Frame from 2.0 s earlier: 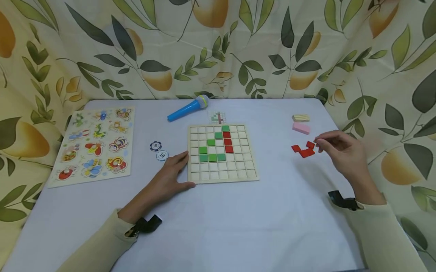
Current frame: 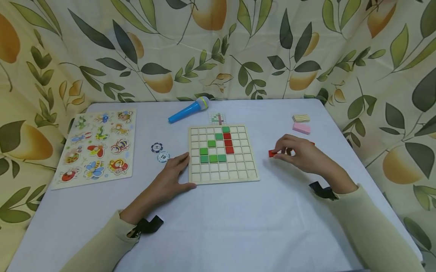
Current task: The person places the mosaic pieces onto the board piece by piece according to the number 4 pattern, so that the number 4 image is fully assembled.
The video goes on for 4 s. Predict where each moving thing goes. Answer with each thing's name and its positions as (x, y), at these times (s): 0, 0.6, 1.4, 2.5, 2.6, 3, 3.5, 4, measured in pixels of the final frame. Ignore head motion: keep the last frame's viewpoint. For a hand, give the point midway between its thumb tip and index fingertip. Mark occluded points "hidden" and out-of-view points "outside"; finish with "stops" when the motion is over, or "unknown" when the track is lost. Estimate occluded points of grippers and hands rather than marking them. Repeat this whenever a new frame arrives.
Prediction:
red square mosaic tile: (272, 153) (230, 157) stops
red square mosaic tile: (304, 154) (304, 154) hidden (303, 154) (302, 154) (300, 154) (238, 165) (232, 165)
right hand: (283, 157) (240, 162) (291, 138) (311, 155) (311, 155) (307, 156) (250, 170) (241, 171)

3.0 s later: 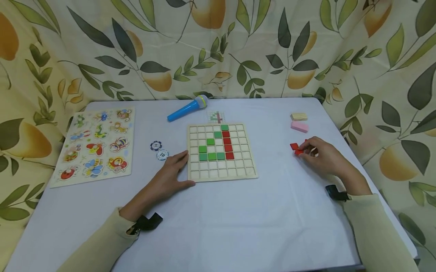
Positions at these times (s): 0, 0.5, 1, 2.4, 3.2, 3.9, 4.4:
red square mosaic tile: (298, 152) (237, 163) (230, 163) stops
red square mosaic tile: (308, 143) (308, 143) (308, 143) (308, 143) (308, 144) (308, 151) (283, 143)
right hand: (305, 154) (248, 168) (240, 169) (327, 137) (317, 143) (317, 153) (292, 148)

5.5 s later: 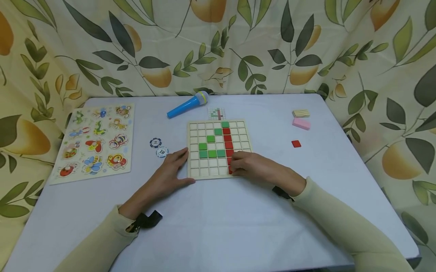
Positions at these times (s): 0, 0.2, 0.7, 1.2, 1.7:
red square mosaic tile: (296, 144) (296, 144) (296, 144) (296, 144) (257, 149)
right hand: (242, 175) (251, 164) (308, 138) (304, 146) (270, 151)

